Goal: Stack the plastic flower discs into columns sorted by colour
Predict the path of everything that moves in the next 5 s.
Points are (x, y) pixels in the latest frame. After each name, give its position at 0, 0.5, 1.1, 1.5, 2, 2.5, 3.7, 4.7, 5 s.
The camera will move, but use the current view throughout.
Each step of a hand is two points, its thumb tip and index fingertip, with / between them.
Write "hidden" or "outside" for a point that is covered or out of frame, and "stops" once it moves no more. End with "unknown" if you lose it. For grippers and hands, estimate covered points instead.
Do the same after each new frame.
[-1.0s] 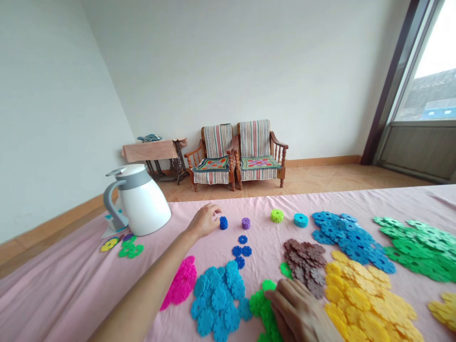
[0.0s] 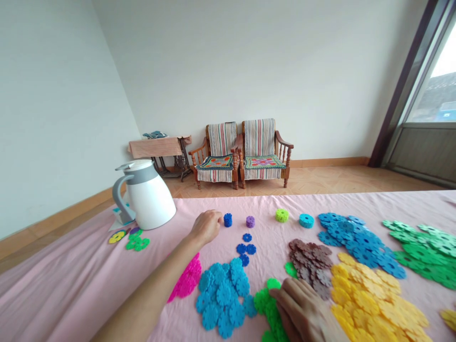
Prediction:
dark blue flower disc: (247, 237) (247, 237) (247, 237) (247, 237) (247, 237) hidden (226, 215) (227, 216) hidden
dark blue flower disc: (241, 249) (241, 249) (241, 249) (241, 249) (241, 249) (241, 249) (241, 249) (238, 248) (226, 215)
left hand: (214, 224)/(222, 227) (225, 224)/(233, 213) (225, 223)/(234, 216) stops

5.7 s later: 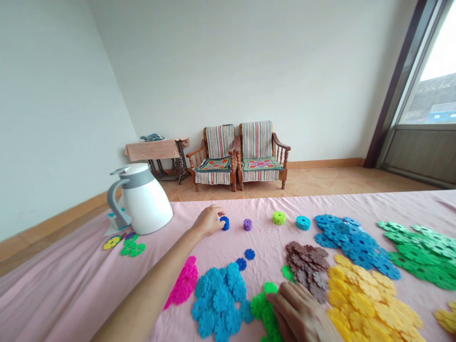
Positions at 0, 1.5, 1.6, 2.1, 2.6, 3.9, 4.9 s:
dark blue flower disc: (241, 264) (223, 215) (223, 216) (225, 220) (225, 220) hidden hidden
dark blue flower disc: (249, 255) (249, 255) (249, 255) (249, 255) (249, 253) (224, 217) hidden
left hand: (222, 222)/(225, 218) (222, 220)/(224, 216) (222, 221)/(225, 217) (231, 227)/(233, 224) (249, 260)/(252, 255) (224, 221)/(226, 218) (229, 224)/(225, 221)

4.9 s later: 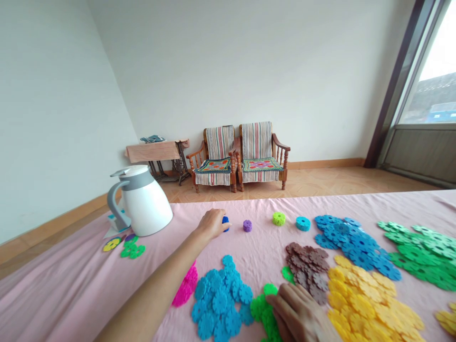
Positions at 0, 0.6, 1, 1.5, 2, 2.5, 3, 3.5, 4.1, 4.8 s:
left hand: (229, 225)/(225, 222) (227, 224)/(225, 224) (227, 224)/(226, 224) (225, 231)/(229, 218) (228, 228)/(230, 218) (225, 228)/(235, 220) (225, 228)/(233, 217) (177, 267)/(186, 261) (175, 276)/(178, 268) (181, 282)/(189, 278)
right hand: (276, 307)/(270, 311) (276, 306)/(269, 310) (278, 306)/(269, 310) (278, 307)/(270, 312) (278, 306)/(270, 312) (279, 307)/(269, 311) (278, 307)/(270, 312) (273, 318)/(273, 328) (272, 331)/(272, 338) outside/(256, 333)

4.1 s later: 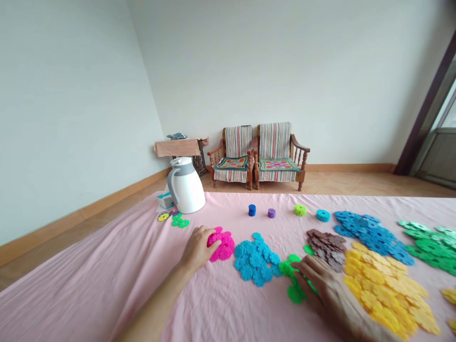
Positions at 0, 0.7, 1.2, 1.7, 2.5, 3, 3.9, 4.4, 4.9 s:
left hand: (217, 239)/(218, 235) (224, 242)/(229, 241) (218, 230)/(218, 232) (219, 232)/(219, 234) (218, 233)/(219, 235) (223, 245)/(225, 240) (227, 256)/(232, 243) (237, 260)/(241, 252) (226, 246)/(231, 244)
right hand: (297, 277)/(296, 283) (295, 284)/(285, 276) (253, 212)/(255, 204) unknown

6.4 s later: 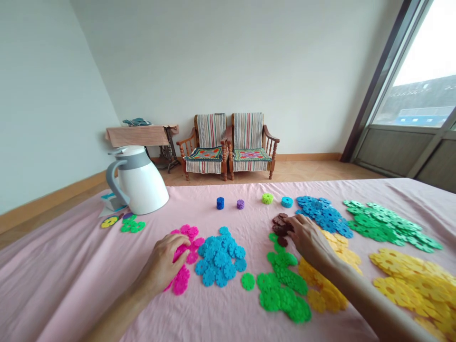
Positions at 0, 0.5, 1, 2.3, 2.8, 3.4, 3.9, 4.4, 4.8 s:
light blue flower disc: hidden hidden hidden hidden hidden hidden (242, 255) (238, 221) (236, 220)
left hand: (186, 249)/(191, 247) (186, 249)/(191, 247) (186, 250)/(191, 248) (186, 250)/(191, 247) (185, 250)/(191, 247) (185, 250)/(192, 247) (175, 241)/(181, 236) (170, 237)/(174, 233) (168, 237)/(170, 235)
right hand: (292, 231)/(284, 225) (295, 243)/(282, 243) (285, 240)/(272, 237) (283, 241)/(265, 231) (277, 251)/(259, 241) (272, 252)/(262, 251) (247, 260)/(239, 258) (236, 222)/(239, 225) (236, 217)/(237, 217)

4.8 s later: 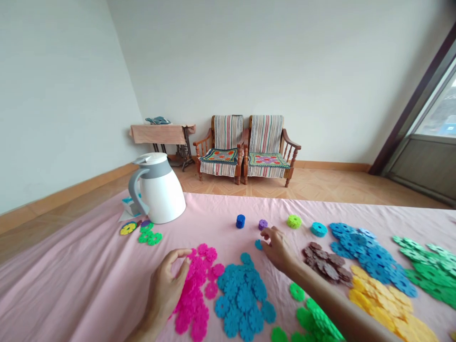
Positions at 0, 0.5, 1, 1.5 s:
left hand: (188, 258)/(189, 254) (192, 262)/(196, 256) (205, 264)/(212, 255) (214, 260)/(215, 258)
right hand: (259, 240)/(260, 239) (290, 288)/(284, 293) (309, 322)/(294, 309) (308, 321)/(295, 310)

